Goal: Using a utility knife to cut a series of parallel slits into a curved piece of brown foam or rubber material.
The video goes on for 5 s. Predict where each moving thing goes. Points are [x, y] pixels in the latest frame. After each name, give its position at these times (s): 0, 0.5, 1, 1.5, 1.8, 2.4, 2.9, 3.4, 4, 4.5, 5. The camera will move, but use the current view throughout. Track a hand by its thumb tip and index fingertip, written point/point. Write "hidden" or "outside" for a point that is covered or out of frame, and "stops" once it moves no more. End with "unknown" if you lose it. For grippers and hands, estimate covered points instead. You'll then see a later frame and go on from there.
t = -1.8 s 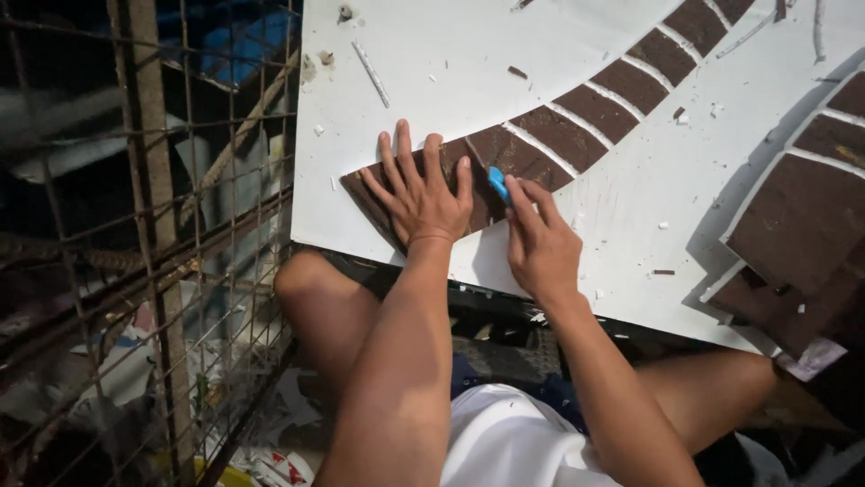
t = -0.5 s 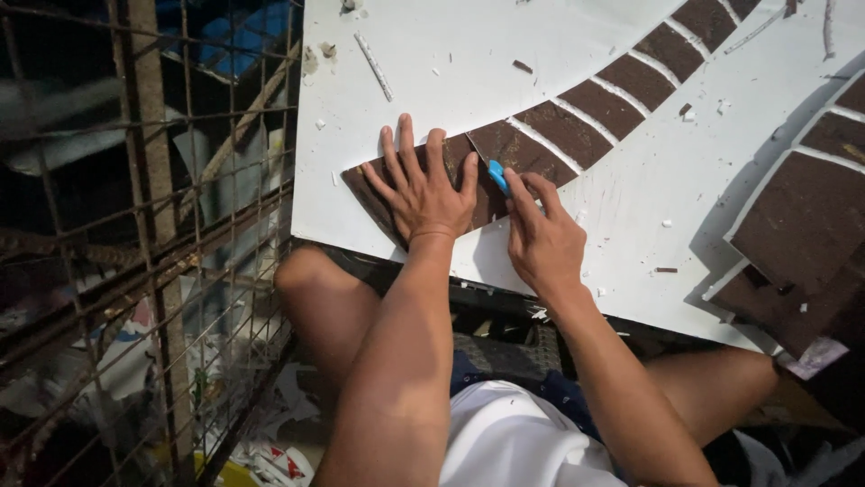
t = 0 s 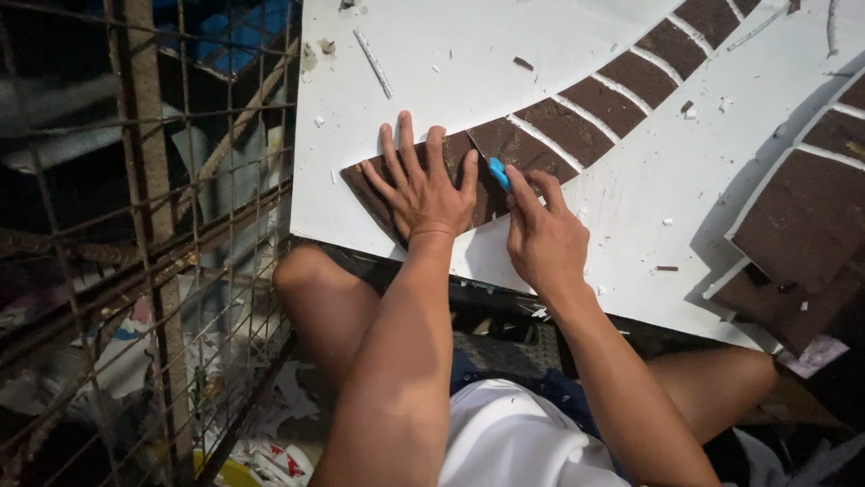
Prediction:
blue utility knife: [499, 173] [514, 185] [529, 198] [542, 212] [546, 220] [556, 230] [580, 251] [531, 171] [522, 166] [525, 158] [535, 168]
right hand: [515, 200]/[505, 169] [531, 210]/[520, 180] [544, 224]/[535, 193] [555, 241]/[549, 210] [558, 247]/[554, 215] [568, 258]/[565, 225] [594, 272]/[588, 243] [538, 192]/[539, 159] [536, 180]/[531, 151] [548, 172]/[536, 149] [559, 183]/[547, 162]

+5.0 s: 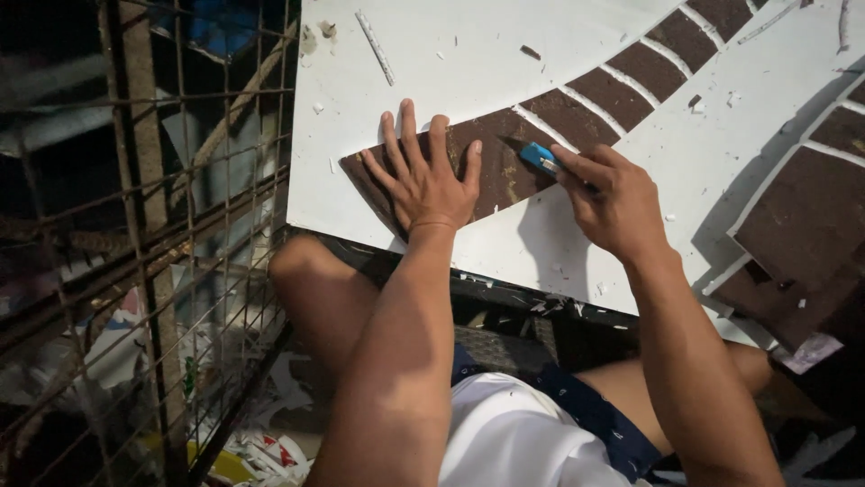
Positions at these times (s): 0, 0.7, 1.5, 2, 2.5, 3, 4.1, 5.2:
blue utility knife: [541, 160] [551, 170] [565, 185] [571, 195] [572, 200] [579, 211] [502, 172] [509, 174]
right hand: [565, 175]/[554, 153] [572, 184]/[565, 165] [584, 201]/[580, 182] [586, 208]/[584, 188] [588, 216]/[584, 194] [593, 225]/[590, 204] [518, 209]/[508, 174] [525, 211]/[516, 175]

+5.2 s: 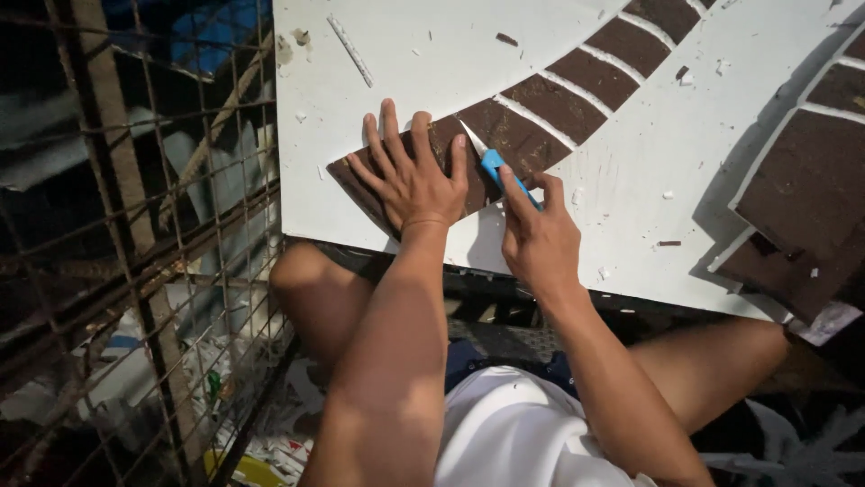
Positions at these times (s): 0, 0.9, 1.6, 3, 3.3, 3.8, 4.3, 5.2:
blue utility knife: [496, 168] [521, 183] [536, 199] [520, 141] [518, 144] [509, 140] [541, 158] [568, 201]
right hand: [515, 203]/[502, 169] [537, 222]/[526, 188] [551, 237]/[543, 203] [546, 160]/[533, 130] [543, 159]/[528, 129] [545, 158]/[523, 130] [576, 171]/[560, 151] [589, 216]/[581, 193]

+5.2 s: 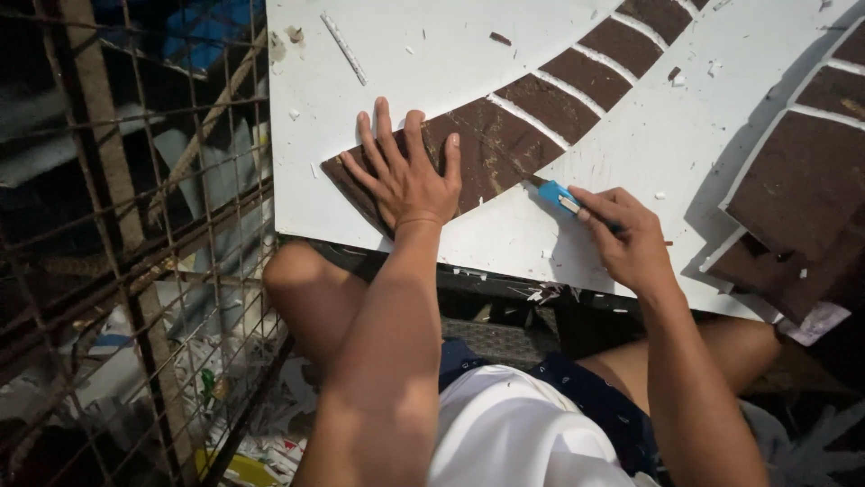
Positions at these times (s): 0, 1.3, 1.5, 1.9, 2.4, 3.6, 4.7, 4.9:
blue utility knife: [561, 199] [628, 68] stops
long thin brown foam offcut: hidden hidden [498, 148] [438, 94] outside stops
short brown foam offcut: hidden hidden hidden hidden [467, 132] hidden [444, 102] [444, 102]
left hand: [456, 136]/[421, 117] [487, 156]/[482, 101] [487, 155]/[489, 135] [466, 105]/[466, 118] [480, 155]/[453, 114] [397, 75]/[370, 29] [510, 188]/[504, 155] [509, 204]/[512, 172]
right hand: [582, 215]/[574, 191] [614, 116]/[651, 73] [612, 118]/[651, 72] [609, 119]/[647, 74] [612, 116]/[650, 72] [616, 117]/[651, 72] [622, 116]/[656, 70] [624, 117]/[655, 72]

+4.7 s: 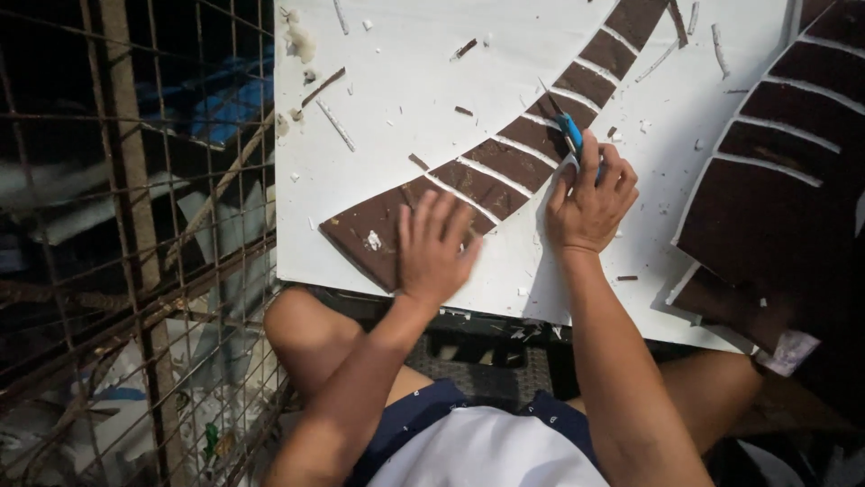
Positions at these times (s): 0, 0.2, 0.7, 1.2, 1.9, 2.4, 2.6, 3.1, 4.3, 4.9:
blue utility knife: [569, 131] [569, 133] [583, 143] [498, 243] [498, 239] [506, 246] [510, 248] [529, 245] [474, 206] [574, 150]
left hand: [479, 233]/[470, 205] [479, 246]/[477, 218] [459, 224]/[435, 184] stops
right hand: [569, 169]/[589, 131] [571, 169]/[588, 133] [594, 180]/[595, 145] [518, 277]/[508, 248] [521, 272]/[508, 245] [528, 281]/[516, 251] [533, 284]/[521, 255] [545, 279]/[540, 250] [502, 209]/[497, 190] [592, 180]/[614, 141]

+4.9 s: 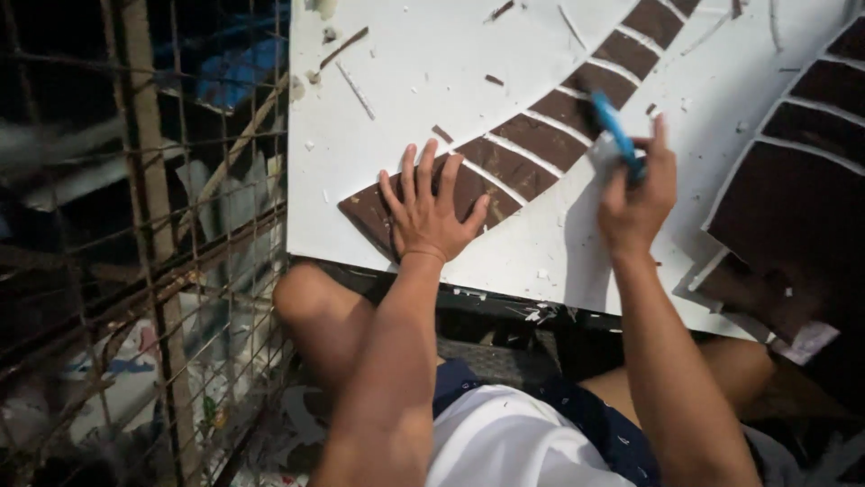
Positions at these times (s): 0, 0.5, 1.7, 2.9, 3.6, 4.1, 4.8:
blue utility knife: [612, 126] [604, 124] [605, 123] [605, 126] [647, 161] [619, 177] [493, 176]
curved brown foam piece with slits: [546, 137] [549, 136] [551, 132] [589, 99] [594, 96] [590, 96] [586, 96]
left hand: [485, 199]/[459, 155] [485, 198]/[458, 156] [467, 246]/[453, 169] [475, 158]/[454, 127] [474, 153]/[452, 132] [466, 150]/[447, 131] [462, 145]/[446, 135]
right hand: [627, 159]/[659, 117] [612, 158]/[621, 135] [615, 157]/[625, 134] [612, 161]/[623, 137] [625, 180]/[649, 173] [594, 201]/[622, 175] [511, 209]/[505, 178]

